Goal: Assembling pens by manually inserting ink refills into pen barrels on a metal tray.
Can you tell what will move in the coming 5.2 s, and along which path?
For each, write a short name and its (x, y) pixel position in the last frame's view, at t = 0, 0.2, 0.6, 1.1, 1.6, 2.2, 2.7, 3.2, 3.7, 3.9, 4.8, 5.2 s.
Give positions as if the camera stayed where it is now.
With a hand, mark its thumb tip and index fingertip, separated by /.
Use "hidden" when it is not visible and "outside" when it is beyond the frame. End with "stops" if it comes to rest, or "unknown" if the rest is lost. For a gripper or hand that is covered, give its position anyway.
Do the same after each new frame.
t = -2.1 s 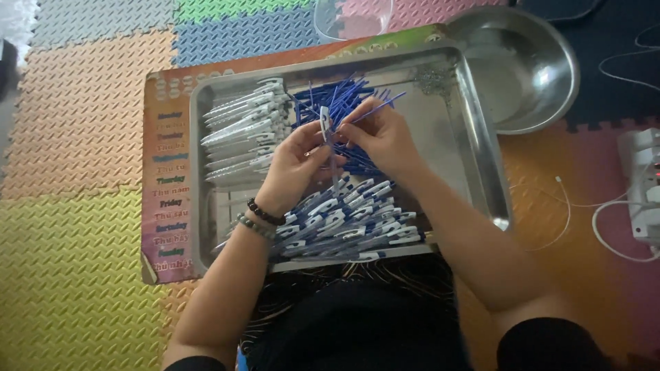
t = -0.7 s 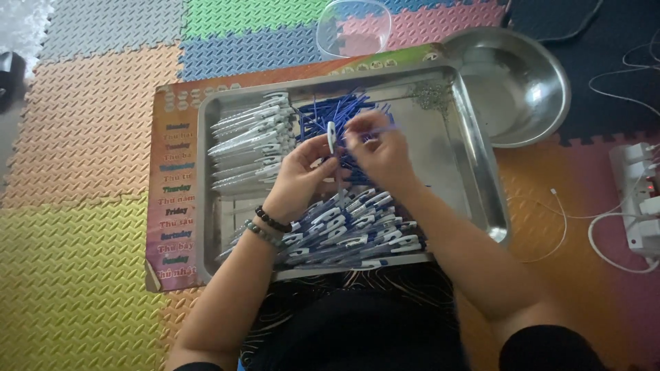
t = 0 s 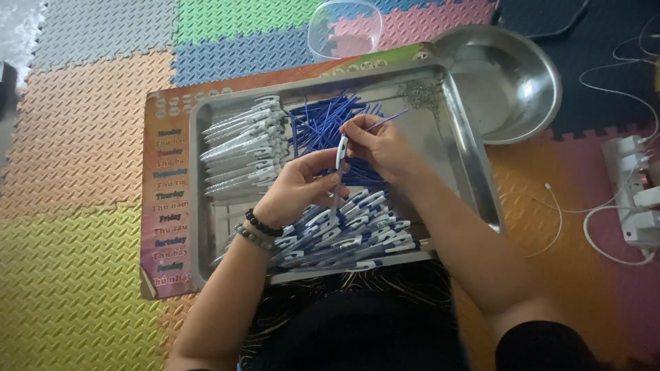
blue ink refill: (379, 124) (384, 120) (380, 125) (383, 120) (379, 129) (388, 120) (388, 122) (387, 125) (394, 116) (393, 117) (393, 119) (399, 116)
right hand: (345, 121)/(348, 130) (343, 125)/(351, 134) (342, 120)/(343, 132) (342, 120)/(351, 135) (347, 120)/(338, 128) (345, 117)/(346, 130) (345, 122)/(345, 132) (346, 122)/(338, 133) (344, 118)/(354, 133) (344, 122)/(353, 135) (346, 128)/(345, 132) (360, 110)/(348, 105)

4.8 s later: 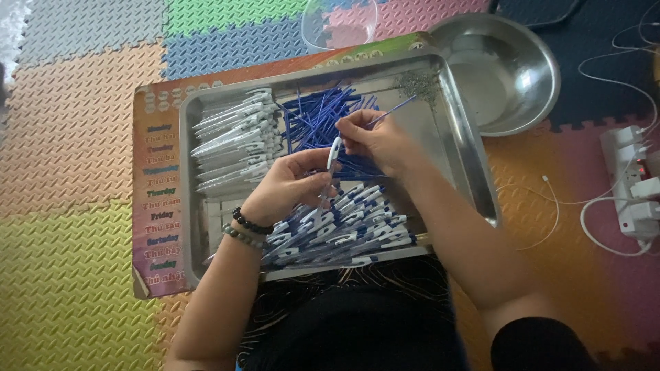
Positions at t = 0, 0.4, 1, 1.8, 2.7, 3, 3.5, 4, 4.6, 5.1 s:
clear pen barrel with white clip: (329, 173) (328, 175) (318, 178) (297, 170) (291, 167) (291, 168) (289, 168) (288, 166) (234, 115) (232, 116)
blue ink refill: (389, 112) (395, 110) hidden hidden hidden hidden hidden (393, 177) stops
blue ink refill: hidden hidden hidden (337, 134) (343, 126) (343, 136) (344, 137) (427, 85) (444, 80) (426, 85)
dark blue pen plunger: (339, 134) (346, 120) hidden hidden hidden hidden hidden hidden hidden hidden
left hand: (325, 178)/(332, 153) (325, 180)/(333, 154) (315, 163)/(318, 141) (299, 155)/(313, 145) (294, 153)/(308, 146) (295, 153)/(309, 146) (294, 152)/(308, 145) (293, 150)/(306, 142) (239, 130)/(231, 114) (241, 188)/(240, 184)
right hand: (342, 123)/(340, 126) (355, 103)/(343, 99) (341, 128)/(355, 97) (344, 119)/(331, 114) (355, 109)/(349, 117) (347, 115)/(343, 127) (348, 118)/(345, 130) (449, 68)/(430, 70) (460, 71)/(442, 71) (442, 73)/(423, 78)

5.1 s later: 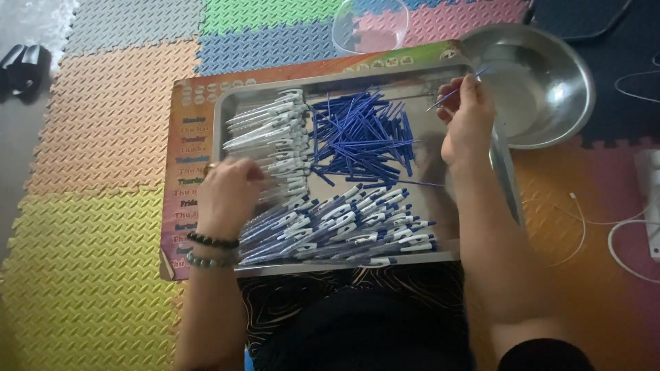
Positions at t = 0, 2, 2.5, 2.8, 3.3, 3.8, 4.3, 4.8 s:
assembled blue and white pen: (356, 263) (356, 263) (344, 288) (358, 287) (358, 287) (358, 287) (358, 287) (389, 237)
left hand: (264, 182)/(263, 178) (309, 202)/(319, 192) (371, 259)/(356, 194) (366, 232)/(353, 192) (366, 231)/(349, 192) (367, 232)/(354, 193) (367, 226)/(352, 191) (341, 214)/(341, 182)

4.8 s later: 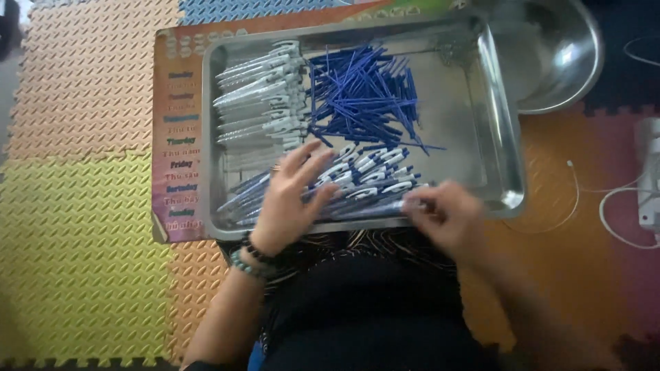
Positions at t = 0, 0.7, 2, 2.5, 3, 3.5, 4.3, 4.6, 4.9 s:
assembled blue and white pen: (387, 207) (397, 216) stops
clear pen barrel with white clip: hidden (324, 89) (330, 113) (332, 112) (332, 113) (348, 127) stops
blue ink refill: hidden (412, 127) (374, 76) (372, 80) (366, 95) hidden hidden hidden hidden
left hand: (337, 185)/(336, 151) (306, 85)/(324, 84) (328, 114)/(331, 91) (328, 113)/(329, 88) (330, 114)/(329, 90) (343, 130)/(350, 105) (344, 138)/(353, 113) stops
right hand: (403, 212)/(405, 206) (416, 142)/(426, 134) (336, 96)/(342, 87) (336, 103)/(342, 92) (337, 99)/(336, 89) (358, 69)/(365, 96) (358, 74)/(366, 87) (356, 81)/(367, 91) (359, 74)/(356, 84)

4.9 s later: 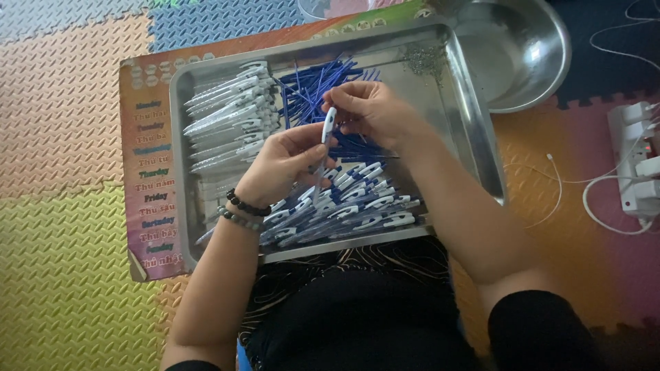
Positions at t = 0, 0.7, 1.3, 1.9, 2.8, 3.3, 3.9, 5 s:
clear pen barrel with white clip: (324, 144) (324, 146) (327, 152) (309, 151) (254, 140) (271, 115) (247, 114) (218, 146)
blue ink refill: hidden hidden hidden hidden (334, 97) (322, 133) (329, 128) (416, 42)
left hand: (320, 149)/(327, 125) (321, 151)/(329, 127) (323, 155)/(332, 130) (306, 138)/(313, 109) (276, 111)/(290, 111) (275, 108)/(291, 120) (247, 101)/(274, 111) (241, 196)/(235, 193)
right hand: (331, 87)/(330, 97) (330, 84)/(336, 96) (334, 77)/(346, 93) (330, 78)/(332, 91) (348, 77)/(332, 84) (319, 108)/(306, 122) (319, 114)/(309, 114) (416, 34)/(394, 45)

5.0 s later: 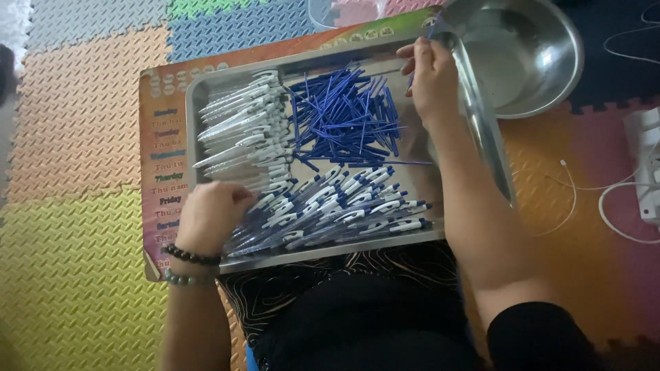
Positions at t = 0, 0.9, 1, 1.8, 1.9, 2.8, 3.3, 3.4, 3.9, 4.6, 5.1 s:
blue ink refill: (424, 49) (393, 62) (390, 62) hidden hidden hidden hidden hidden hidden hidden hidden
clear pen barrel with white clip: hidden (260, 187) (266, 176) (315, 137) (315, 138) (312, 133) (313, 137) (313, 137) (317, 139) (322, 155) (324, 155)
blue ink refill: hidden hidden hidden (351, 95) (351, 96) (352, 98) (351, 104) (351, 104) (374, 87) (368, 91) (372, 94)
left hand: (251, 200)/(246, 198) (265, 191)/(269, 183) (267, 178)/(276, 165) (310, 138)/(312, 119) (311, 138)/(313, 120) (307, 138)/(309, 116) (310, 140)/(309, 115) (311, 139)/(309, 115) (313, 144)/(314, 122) (317, 157)/(326, 136) (319, 158)/(327, 136)
right hand: (423, 42)/(401, 52) (376, 68)/(370, 69) (369, 79)/(366, 67) (322, 119)/(327, 112) (322, 117)/(327, 111) (317, 117)/(325, 112) (314, 124)/(322, 114) (315, 125)/(322, 113) (339, 104)/(337, 90) (328, 98)/(334, 107) (332, 91)/(332, 96)

